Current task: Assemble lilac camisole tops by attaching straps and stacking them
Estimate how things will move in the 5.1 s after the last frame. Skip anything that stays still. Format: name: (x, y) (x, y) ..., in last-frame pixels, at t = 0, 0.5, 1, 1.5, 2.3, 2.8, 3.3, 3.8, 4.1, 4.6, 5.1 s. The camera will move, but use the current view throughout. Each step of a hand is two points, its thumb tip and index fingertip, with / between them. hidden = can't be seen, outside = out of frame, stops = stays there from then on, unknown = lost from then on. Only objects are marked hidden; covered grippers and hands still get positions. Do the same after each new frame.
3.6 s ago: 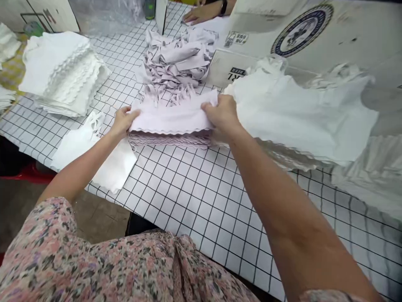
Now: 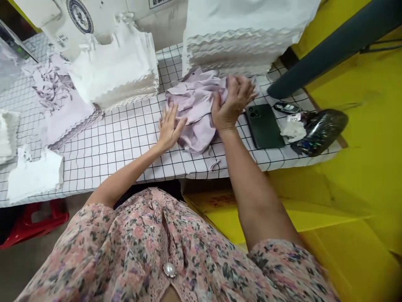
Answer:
loose bundle of lilac camisoles: (200, 109) (192, 110) stops
lilac camisole top: hidden hidden (139, 131) (93, 150) (106, 127) (121, 111) (108, 126) (109, 122) (111, 123) (103, 129) (108, 125)
left hand: (184, 118)/(177, 103) (124, 164)/(120, 154) (125, 164)/(125, 156) (111, 160)/(108, 152) (81, 134)/(84, 133) (105, 138)/(114, 139) (102, 112)/(108, 120) (85, 102)/(95, 109) (101, 113)/(106, 115) (99, 131)/(98, 130) (110, 121)/(111, 117)

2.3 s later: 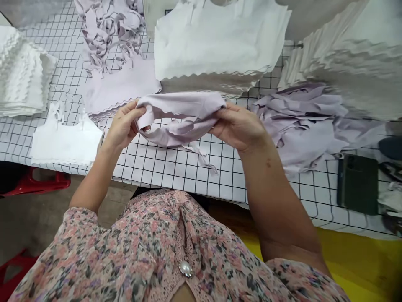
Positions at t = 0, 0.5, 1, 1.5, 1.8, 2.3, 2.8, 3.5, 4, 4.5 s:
lilac camisole top: (180, 113) (219, 100) (198, 116) (195, 110) (198, 112) (187, 116) (188, 112) (193, 129) (199, 112) (217, 93)
left hand: (146, 111)/(149, 111) (161, 124)/(171, 128) (202, 93)/(192, 105) (183, 69)/(181, 83) (190, 93)/(185, 96) (159, 113)/(159, 111) (196, 107)/(195, 102) (207, 104)/(194, 109) (181, 79)/(174, 68) unknown
right hand: (208, 110)/(203, 111) (317, 99)/(224, 113) (195, 139)/(189, 138) (192, 134)/(200, 137) (205, 125)/(204, 127) (378, 77)/(334, 85) (211, 113)/(212, 99) (208, 122)/(204, 108) (237, 104)/(239, 98) (262, 102)/(259, 96)

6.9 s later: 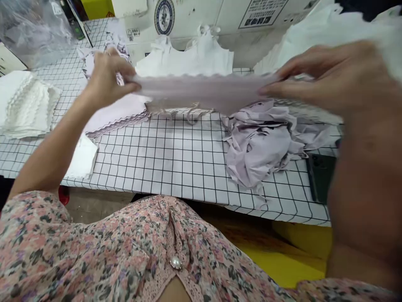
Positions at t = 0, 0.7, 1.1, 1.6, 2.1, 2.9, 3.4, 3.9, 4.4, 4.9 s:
lilac camisole top: (201, 92) (177, 165) (177, 167) (171, 168) (170, 166) (173, 168) (174, 168) (175, 163) (180, 164) (181, 170)
left hand: (142, 83)/(133, 76) (136, 172)/(145, 170) (155, 174)/(154, 160) (152, 138)/(149, 137) (155, 139)/(151, 142) (148, 122)/(156, 135) (162, 141)/(158, 145) (168, 137)/(161, 144) (171, 147)/(165, 148) (169, 155)/(165, 157)

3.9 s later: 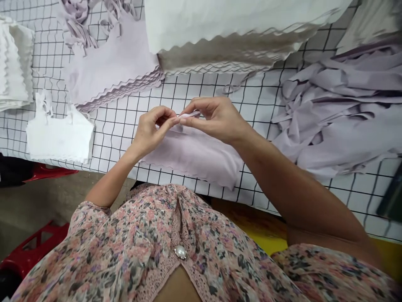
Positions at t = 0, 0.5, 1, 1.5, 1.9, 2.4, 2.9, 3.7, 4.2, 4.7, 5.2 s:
lilac camisole top: (192, 155) (197, 157) (197, 161) (197, 162) (197, 162) (194, 154) (190, 153) (188, 149) (187, 149) (182, 149) (180, 149)
left hand: (186, 118)/(174, 125) (187, 128)/(178, 129) (182, 137)/(176, 138) (181, 138)/(177, 139) (182, 138)/(175, 141) (175, 141)/(166, 142) (164, 137)/(162, 134) (166, 89)/(167, 87) (161, 98)/(162, 88) (150, 132)/(143, 131) (146, 130)/(141, 131)
right hand: (174, 122)/(179, 123) (186, 123)/(185, 126) (182, 132)/(185, 137) (180, 133)/(185, 137) (176, 132)/(179, 136) (172, 128)/(177, 122) (171, 92)/(168, 93) (160, 170)/(152, 150) (161, 169)/(152, 151) (226, 147)/(230, 150) (225, 147)/(228, 146)

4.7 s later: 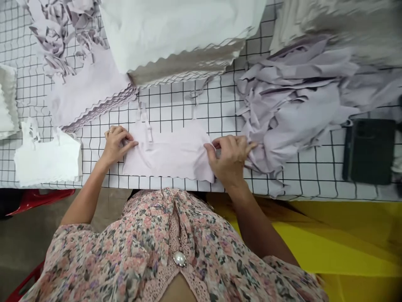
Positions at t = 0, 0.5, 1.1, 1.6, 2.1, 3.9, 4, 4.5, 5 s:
lilac camisole top: hidden hidden hidden hidden (341, 57) (198, 90) (208, 97) (245, 66) (211, 82)
left hand: (136, 143)/(130, 143) (132, 141)/(127, 143) (146, 155)/(144, 135) (141, 157)/(132, 133) (147, 152)/(150, 139) (212, 54)/(200, 66) (206, 58)/(202, 67) (188, 60)/(202, 92) (194, 28)/(178, 51)
right hand: (206, 146)/(211, 147) (205, 145)/(208, 144) (176, 167)/(175, 144) (236, 145)/(234, 126) outside (183, 117)/(194, 98) (216, 76)/(214, 86) unknown

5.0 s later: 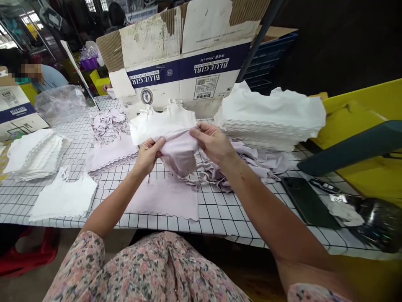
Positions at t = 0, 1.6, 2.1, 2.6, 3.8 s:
lilac camisole top: (180, 151) (194, 80) (144, 79) (140, 114) (185, 115)
left hand: (170, 136)/(166, 140) (165, 64)/(168, 71) (113, 45)/(125, 43) (149, 79)/(151, 87) (105, 97)/(108, 100)
right hand: (186, 135)/(187, 135) (247, 16)/(252, 29) (195, 159)/(190, 157) (216, 132)/(222, 126) unknown

